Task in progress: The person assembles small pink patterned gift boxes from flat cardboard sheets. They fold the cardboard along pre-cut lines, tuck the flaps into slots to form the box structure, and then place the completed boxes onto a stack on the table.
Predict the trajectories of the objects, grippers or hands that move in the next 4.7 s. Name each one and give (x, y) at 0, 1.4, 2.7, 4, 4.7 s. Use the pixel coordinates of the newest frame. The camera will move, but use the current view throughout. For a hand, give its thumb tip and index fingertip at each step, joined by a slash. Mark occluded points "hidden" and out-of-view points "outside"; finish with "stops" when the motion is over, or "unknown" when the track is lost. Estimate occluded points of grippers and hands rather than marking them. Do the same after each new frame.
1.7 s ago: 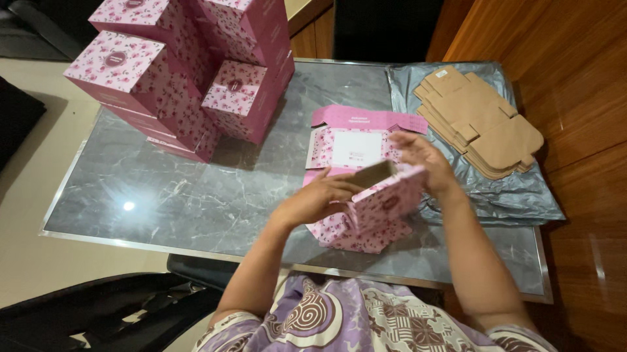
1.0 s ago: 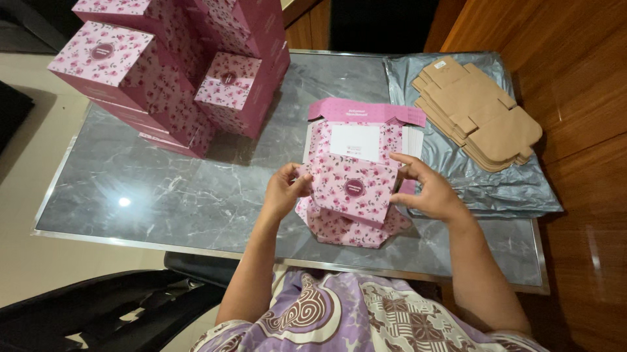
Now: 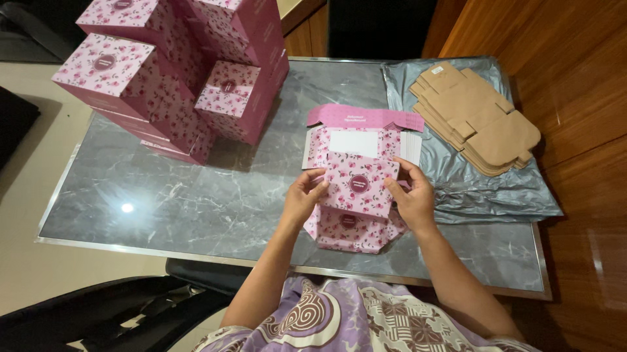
pink floral gift box: (359, 186) (355, 189) (345, 186) (340, 188) (339, 196)
left hand: (327, 184)/(324, 171) (324, 182)/(315, 158) (324, 209)/(309, 158) (316, 208)/(304, 157) (304, 177)/(301, 160)
right hand: (385, 181)/(394, 161) (380, 182)/(394, 157) (368, 202)/(382, 178) (369, 208)/(381, 162) (366, 193)/(380, 159)

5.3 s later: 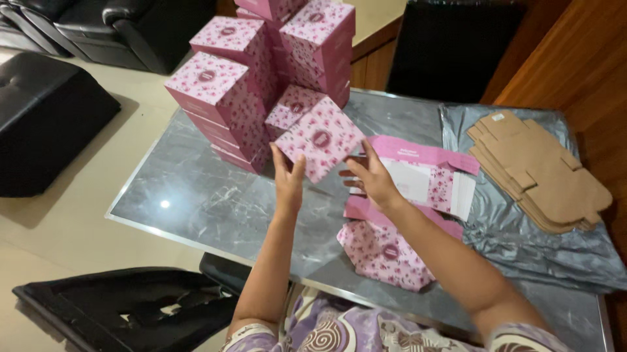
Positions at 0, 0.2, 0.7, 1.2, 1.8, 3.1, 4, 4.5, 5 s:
pink floral gift box: (319, 139) (303, 113) (295, 98) stops
pink floral cardboard box sheet: (407, 200) (407, 200) (407, 200) (407, 200) (407, 200) (415, 178) (420, 186) (417, 175) (419, 176)
left hand: (301, 157)/(275, 142) (282, 126)/(266, 125) (317, 134)/(269, 122) (368, 209)/(362, 188) (360, 254)/(346, 228) (370, 206)/(369, 176) (395, 252)/(404, 241) (401, 235)/(396, 228) (392, 236)/(365, 192)
right hand: (351, 163)/(362, 139) (331, 130)/(343, 111) (344, 158)/(342, 140) (401, 237)/(405, 208) (381, 268)/(381, 236) (398, 245)/(407, 232) (428, 257)/(436, 244) (422, 239)/(433, 240) (427, 238)/(474, 211)

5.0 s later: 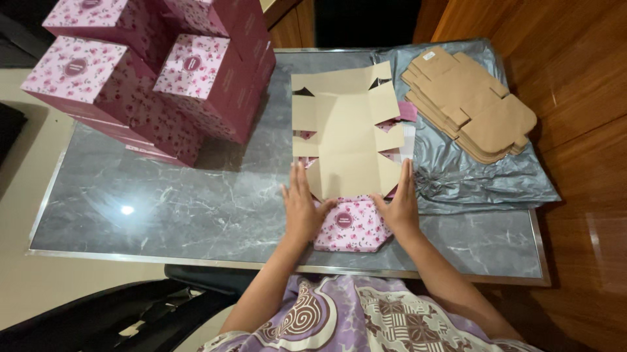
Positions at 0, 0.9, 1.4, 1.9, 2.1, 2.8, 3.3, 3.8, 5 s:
pink floral cardboard box sheet: (347, 137) (350, 130) (354, 132) (351, 158) (348, 151) (342, 144) (343, 155) (342, 166) (346, 179)
left hand: (337, 202)/(299, 164) (349, 199)/(347, 173) (347, 177)/(348, 157) (323, 204)/(327, 194) (322, 200)/(316, 193) (330, 183)/(268, 158) (301, 204)/(288, 173) (275, 187)/(274, 173) (322, 199)/(292, 154)
right hand: (372, 196)/(409, 160) (353, 208)/(359, 172) (364, 201)/(367, 195) (382, 241)/(383, 186) (385, 219)/(386, 162) (360, 189)/(375, 151) (379, 203)/(382, 192) (406, 188)/(422, 167) (369, 192)/(407, 155)

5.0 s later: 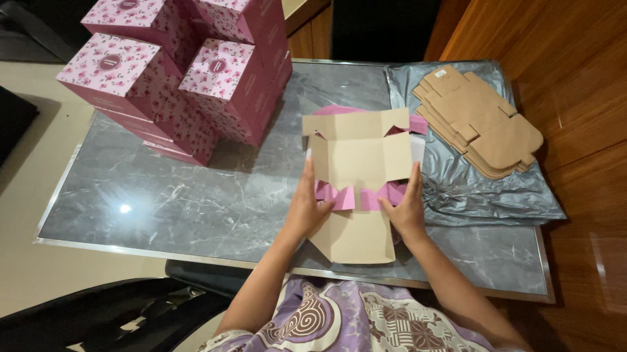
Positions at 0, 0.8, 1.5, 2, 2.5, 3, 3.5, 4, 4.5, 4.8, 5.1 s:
pink floral cardboard box sheet: (358, 184) (362, 183) (359, 193) (360, 191) (360, 188) (366, 173) (371, 175) (377, 180) (354, 158) (343, 145) (351, 151)
left hand: (334, 202)/(307, 157) (351, 180)/(353, 156) (344, 180)/(312, 133) (358, 168)/(345, 125) (332, 128)/(313, 107) (310, 155)/(283, 131) (309, 171)/(306, 165) (303, 188)/(303, 182) (334, 210)/(335, 203) (334, 196)/(334, 188) (359, 203)/(356, 199)
right hand: (379, 198)/(419, 163) (378, 159)/(375, 152) (380, 168)/(375, 144) (372, 167)/(365, 142) (389, 176)/(397, 150) (358, 241)/(353, 200) (376, 206)/(380, 187) (363, 197)/(361, 191) (355, 188)/(347, 180) (358, 200)/(363, 189) (350, 220)/(359, 196)

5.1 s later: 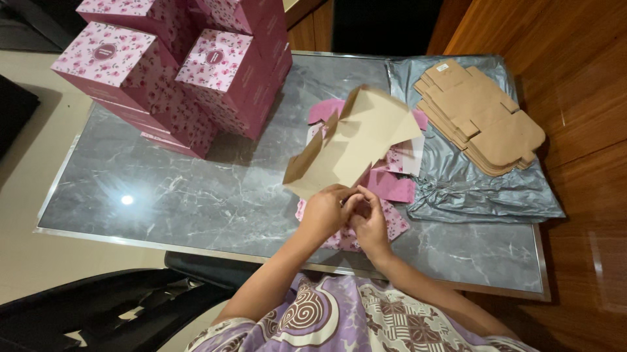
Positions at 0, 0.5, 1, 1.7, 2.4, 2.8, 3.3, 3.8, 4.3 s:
pink floral cardboard box sheet: (351, 145) (350, 146) (344, 147) (345, 147) (345, 151) (345, 147) (329, 143) (339, 143) (346, 138)
left hand: (358, 197)/(355, 192) (353, 173)/(350, 163) (350, 179)/(355, 149) (357, 184)/(363, 157) (355, 185)/(359, 154) (366, 177)/(357, 147) (373, 184)/(374, 173) (372, 179)/(376, 163) (368, 172)/(378, 165)
right hand: (348, 214)/(358, 190) (354, 210)/(368, 187) (361, 202)/(375, 178) (362, 202)/(372, 186) (370, 200)/(375, 187) (374, 198)/(380, 191) (379, 190)/(379, 191) (377, 187)/(378, 184) (377, 194)/(371, 179)

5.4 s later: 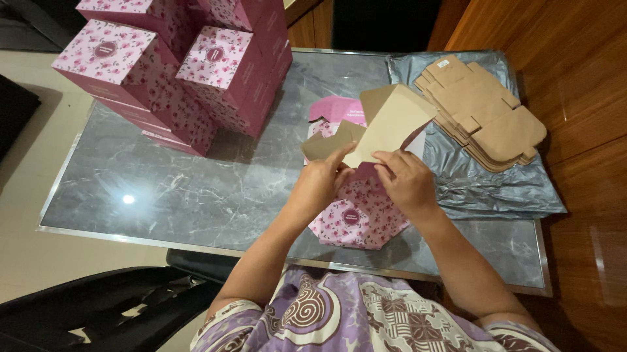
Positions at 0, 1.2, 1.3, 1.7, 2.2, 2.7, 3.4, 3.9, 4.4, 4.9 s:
pink floral cardboard box sheet: (368, 140) (395, 140) (397, 141) (371, 152) (363, 155) (371, 165) (373, 165) (375, 165) (375, 161) (375, 156)
left hand: (353, 174)/(352, 143) (344, 155)/(353, 136) (342, 151)/(356, 135) (334, 150)/(358, 139) (340, 154)/(347, 154) (353, 170)/(351, 164) (347, 163)/(349, 160) (342, 165)/(346, 172) (345, 164)/(347, 167) (355, 167)/(358, 160)
right hand: (378, 166)/(377, 154) (373, 178)/(373, 163) (367, 181)/(370, 170) (366, 180)/(367, 169) (367, 191)/(371, 166) (382, 159)/(382, 155) (375, 172)/(377, 159) (378, 170)/(378, 161) (374, 173)/(382, 159) (378, 173)/(387, 153)

